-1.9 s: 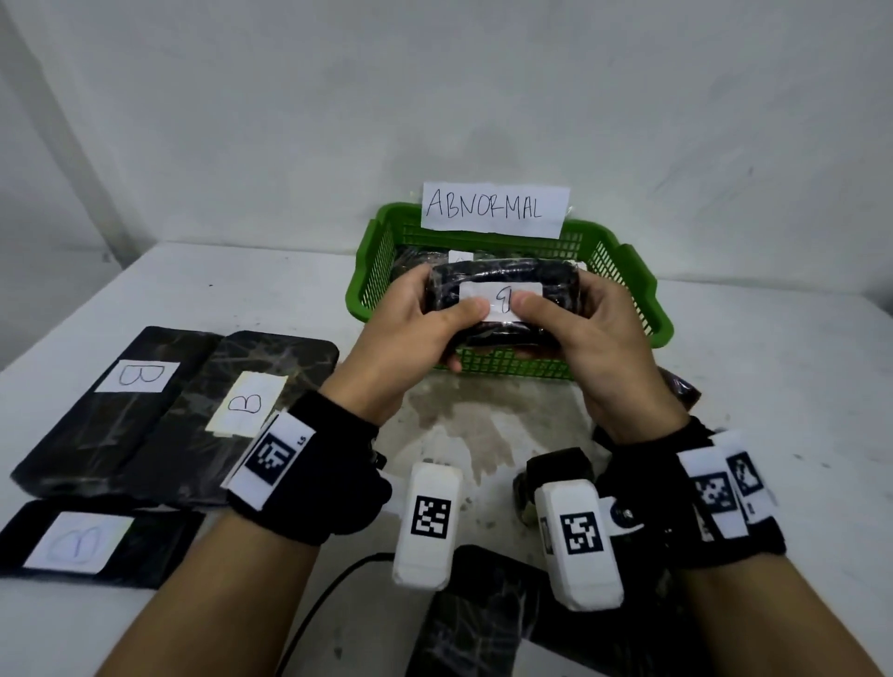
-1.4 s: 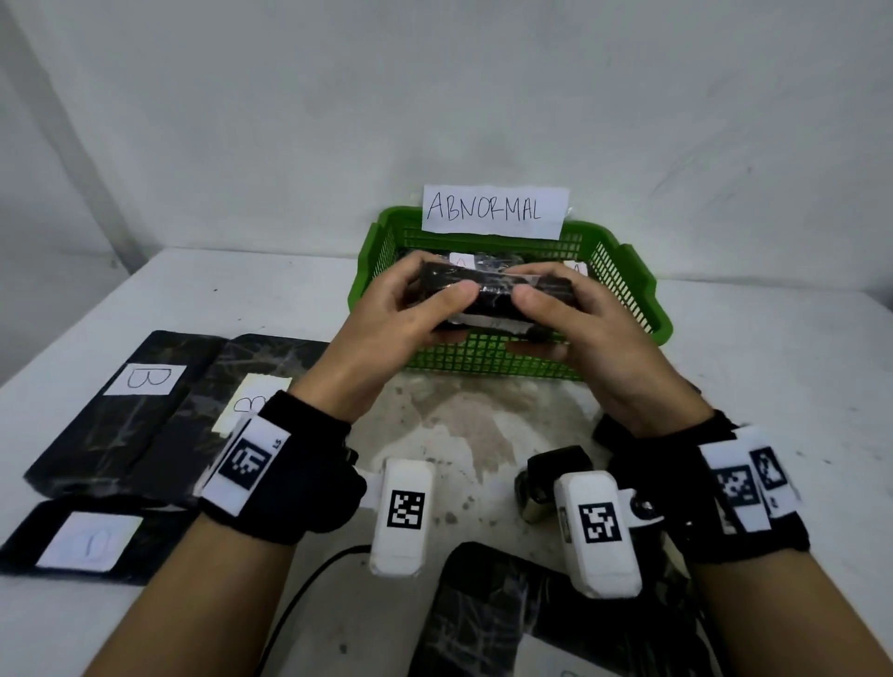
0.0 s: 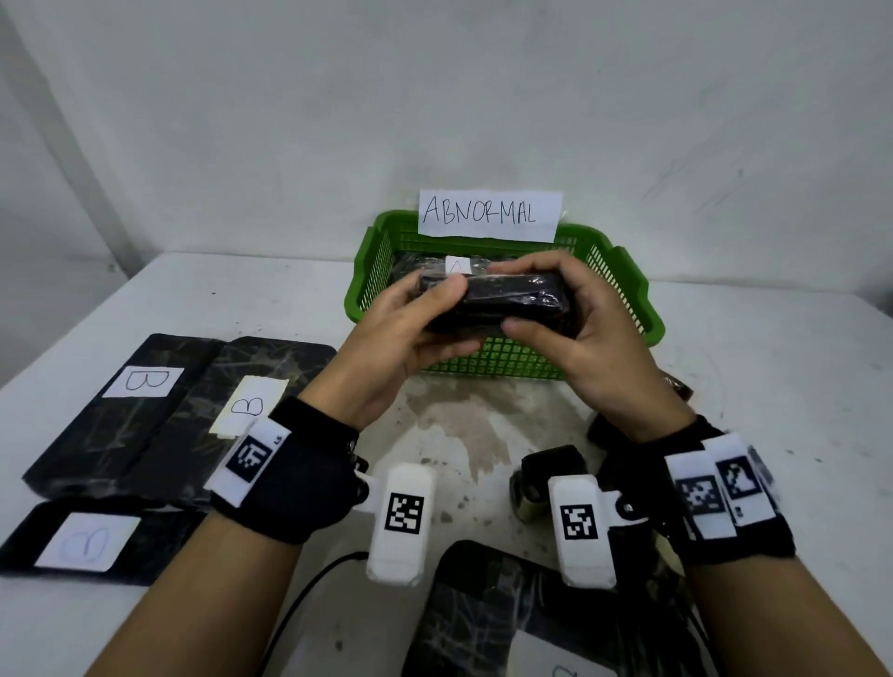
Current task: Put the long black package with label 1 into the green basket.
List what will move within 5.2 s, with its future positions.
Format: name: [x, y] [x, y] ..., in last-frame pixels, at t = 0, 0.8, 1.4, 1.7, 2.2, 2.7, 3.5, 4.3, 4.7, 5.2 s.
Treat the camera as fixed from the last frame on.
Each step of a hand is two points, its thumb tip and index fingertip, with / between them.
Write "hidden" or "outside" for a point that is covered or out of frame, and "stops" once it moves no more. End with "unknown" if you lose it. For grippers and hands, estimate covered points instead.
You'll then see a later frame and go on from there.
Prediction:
long black package with white label: [495, 302] [487, 298] [499, 308] [500, 289] [522, 303] [505, 284] [504, 283] [505, 291] [517, 292] [495, 286]
left hand: [463, 281]/[474, 278] [463, 303]/[457, 259] [473, 321]/[459, 249] [505, 337]/[465, 250] [507, 353]/[506, 267] [503, 335]/[487, 294] [490, 345]/[483, 253] [477, 287]/[490, 294] [504, 355]/[486, 289] [487, 340]/[479, 263]
right hand: [501, 324]/[508, 270] [504, 327]/[520, 257] [508, 292]/[536, 269] [518, 291]/[527, 265] [508, 304]/[522, 260] [536, 285]/[546, 230] [540, 277]/[515, 227] [465, 351]/[541, 211] [511, 300]/[515, 268] [497, 311]/[503, 247]

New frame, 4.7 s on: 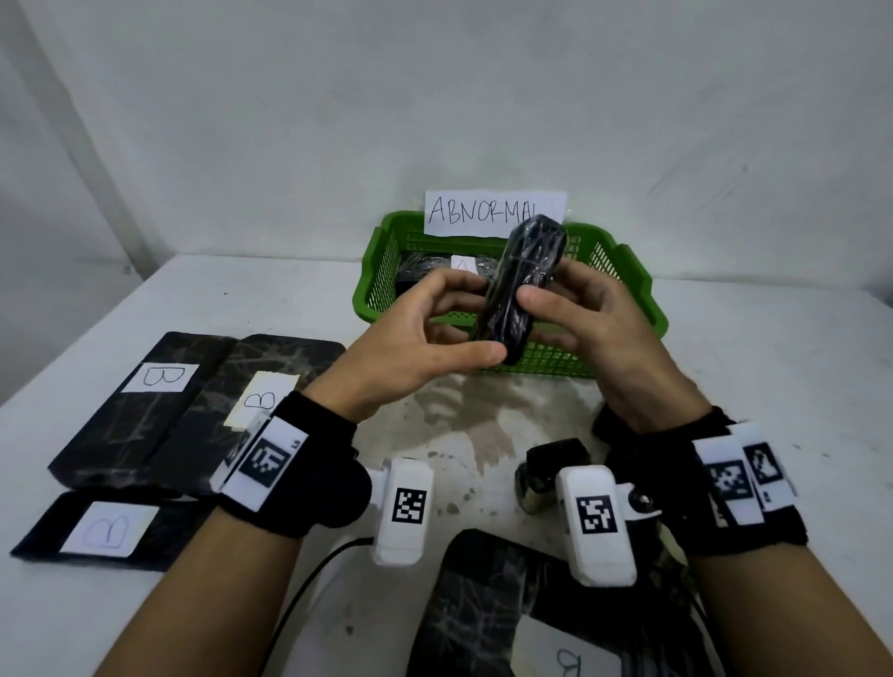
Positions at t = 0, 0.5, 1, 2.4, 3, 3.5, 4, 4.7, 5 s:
long black package with white label: [520, 288] [499, 282] [499, 299] [505, 287] [510, 284] [508, 289] [502, 309] [550, 273] [538, 279]
left hand: [508, 348]/[490, 285] [492, 335]/[484, 260] [482, 337]/[488, 259] [457, 295]/[474, 280] [481, 325]/[474, 295] [485, 318]/[481, 278] [496, 327]/[496, 286] [503, 315]/[515, 264] [501, 321]/[513, 271]
right hand: [514, 295]/[519, 265] [501, 306]/[507, 244] [492, 311]/[511, 252] [523, 273]/[537, 243] [546, 271]/[541, 248] [513, 296]/[517, 255] [503, 300]/[512, 280] [538, 286]/[552, 247] [533, 303]/[544, 249]

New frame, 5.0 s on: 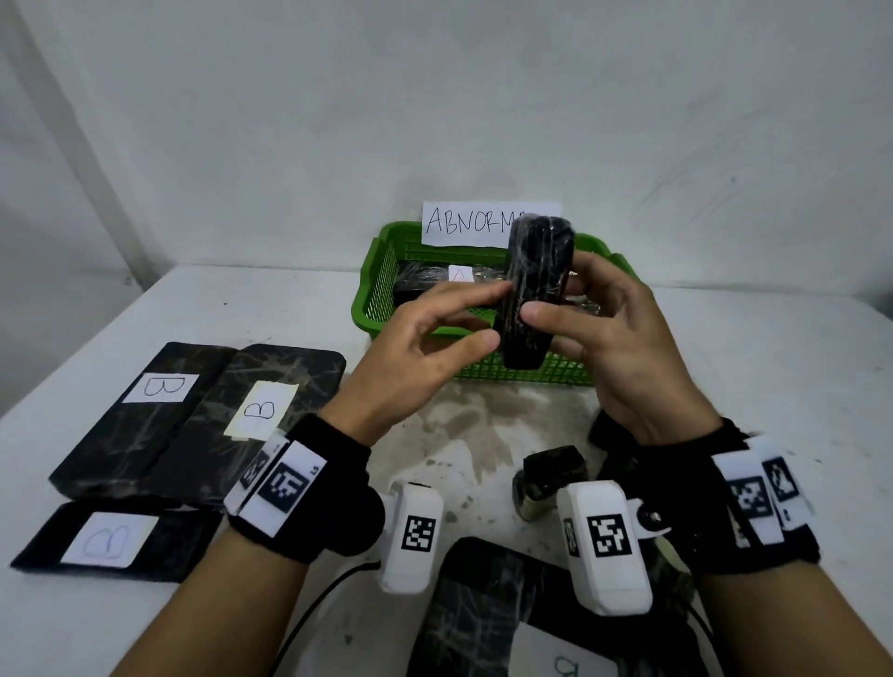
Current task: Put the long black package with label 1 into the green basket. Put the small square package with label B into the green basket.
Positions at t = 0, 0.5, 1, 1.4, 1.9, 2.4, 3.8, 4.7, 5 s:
long black package with white label: [533, 289] [513, 301] [525, 288] [540, 295] [506, 300] [511, 308] [501, 216] [433, 313] [434, 308]
left hand: [497, 331]/[508, 281] [502, 336]/[476, 259] [512, 327]/[482, 241] [491, 328]/[503, 264] [506, 327]/[472, 270] [490, 326]/[480, 280] [392, 217]/[399, 230] [383, 261]/[400, 245] [399, 244]/[401, 236]
right hand: [529, 312]/[539, 259] [523, 300]/[516, 289] [544, 280]/[541, 272] [543, 287]/[539, 285] [519, 293]/[498, 290] [516, 303]/[502, 296] [491, 257]/[495, 196] [434, 327]/[439, 303] [450, 252]/[467, 248]

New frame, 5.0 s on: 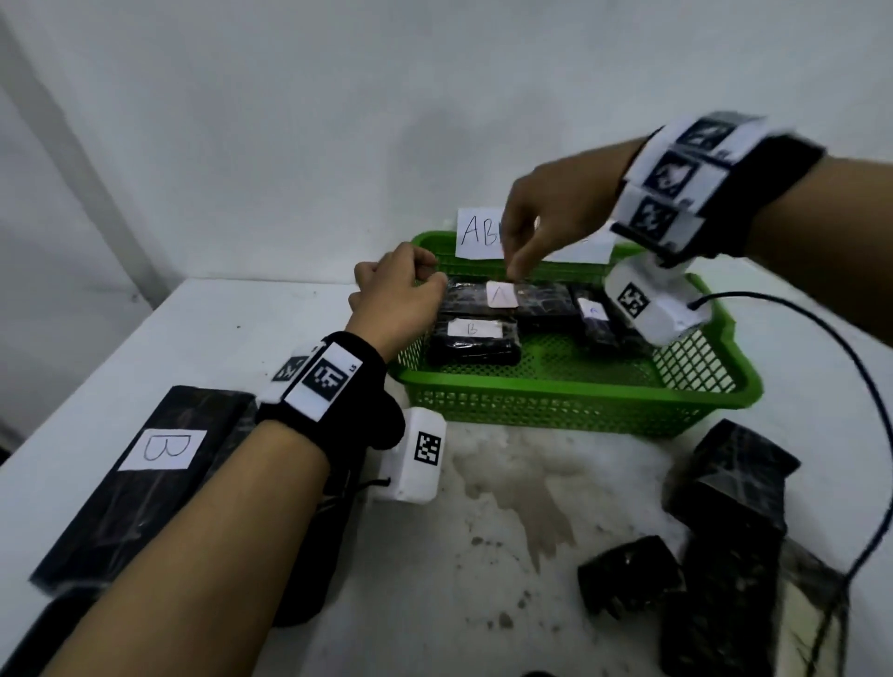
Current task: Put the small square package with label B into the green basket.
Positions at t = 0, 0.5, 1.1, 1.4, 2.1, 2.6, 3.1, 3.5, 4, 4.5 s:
small square black package with yellowish label: [629, 578] [629, 578] [558, 442] [538, 383] [560, 379] [578, 378] [571, 394] [575, 373] [559, 393] [562, 380]
left hand: [438, 270]/[439, 258] [598, 465]/[586, 455] [539, 444]/[541, 440] [519, 375]/[535, 372] [547, 378]/[549, 369] [558, 394]/[566, 359] [553, 406]/[540, 366] [559, 402]/[552, 347] [546, 402]/[543, 359] [554, 399]/[546, 362]
right hand: [500, 281]/[519, 275] [651, 579]/[629, 498] [575, 442]/[566, 421] [553, 381]/[543, 377] [569, 388]/[565, 367] [586, 383]/[590, 356] [568, 396]/[602, 354] [583, 387]/[579, 356] [567, 393]/[571, 376] [577, 387]/[566, 365]

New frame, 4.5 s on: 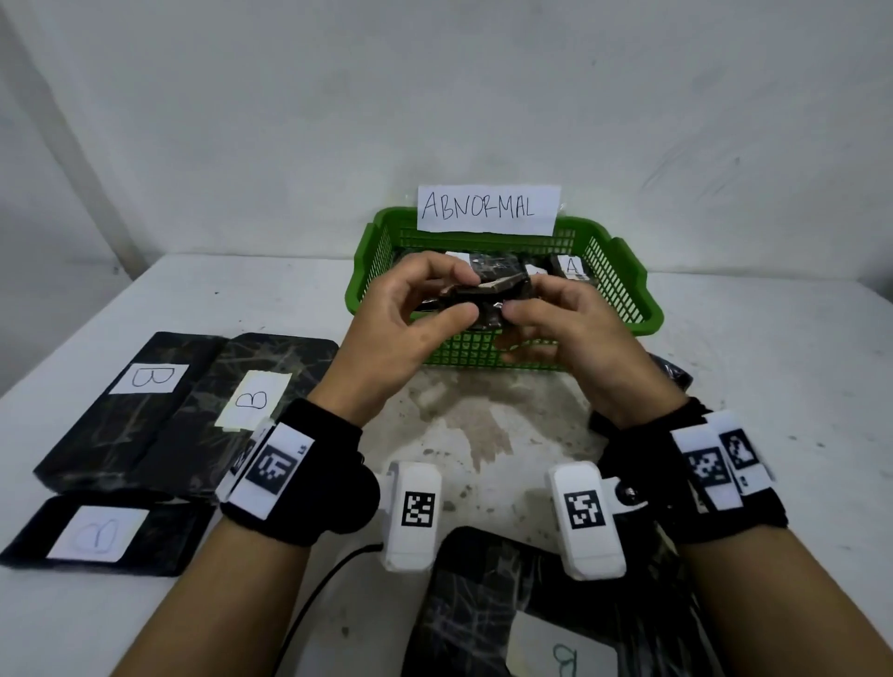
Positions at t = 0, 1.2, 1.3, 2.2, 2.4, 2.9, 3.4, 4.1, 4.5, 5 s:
small square black package with yellowish label: [487, 299] [494, 313] [494, 312] [503, 304] [501, 304] [503, 298] [513, 316] [514, 318] [498, 295] [512, 306]
left hand: [476, 307]/[470, 279] [481, 318]/[482, 281] [484, 316]/[482, 273] [487, 313]/[485, 271] [479, 321]/[478, 273] [478, 336]/[478, 307] [490, 322]/[479, 295] [497, 351]/[511, 277] [485, 299]/[495, 287] [491, 345]/[495, 290]
right hand: [500, 306]/[494, 294] [498, 305]/[515, 291] [500, 301]/[512, 286] [506, 311]/[518, 276] [497, 317]/[503, 258] [505, 309]/[510, 263] [518, 336]/[511, 289] [507, 319]/[508, 302] [495, 335]/[502, 254] [501, 311]/[507, 282]

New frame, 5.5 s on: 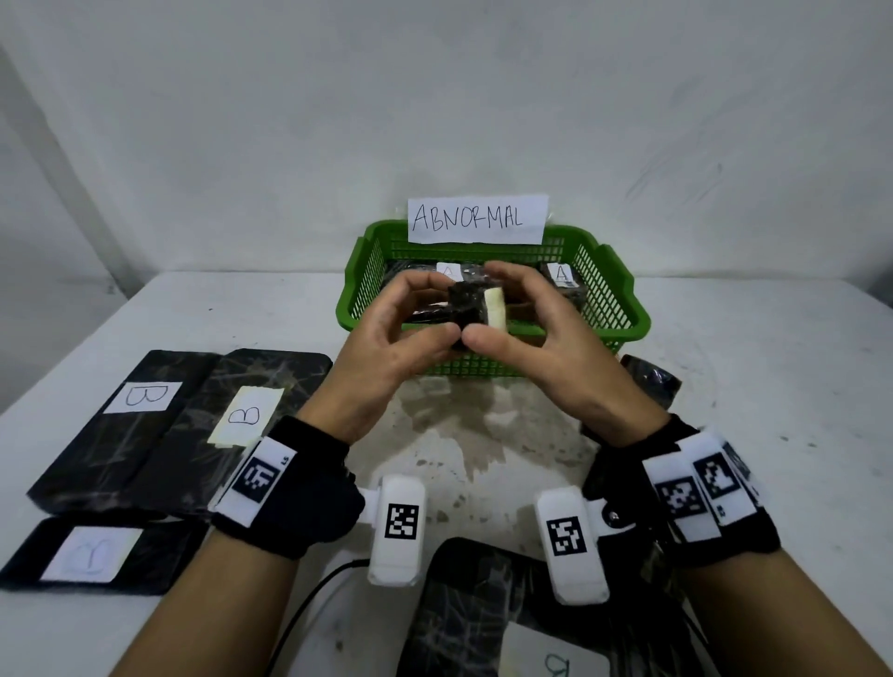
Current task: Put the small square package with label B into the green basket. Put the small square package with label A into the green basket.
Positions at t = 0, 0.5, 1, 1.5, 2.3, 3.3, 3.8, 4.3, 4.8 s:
small square black package with yellowish label: [477, 311] [482, 324] [493, 324] [485, 305] [485, 321] [491, 272] [481, 300] stops
left hand: [461, 330]/[455, 288] [456, 311]/[465, 299] [444, 310]/[463, 293] [451, 309]/[453, 289] [461, 334]/[460, 297] [363, 228]/[367, 199] [361, 239]/[368, 211] [382, 236]/[397, 225] [667, 379]/[602, 377]
right hand: [466, 339]/[479, 269] [463, 346]/[472, 293] [489, 336]/[501, 276] [470, 341]/[482, 277] [485, 326]/[497, 286] [485, 265]/[504, 266] [491, 295]/[491, 289] [482, 229]/[503, 227] [678, 297]/[673, 337]

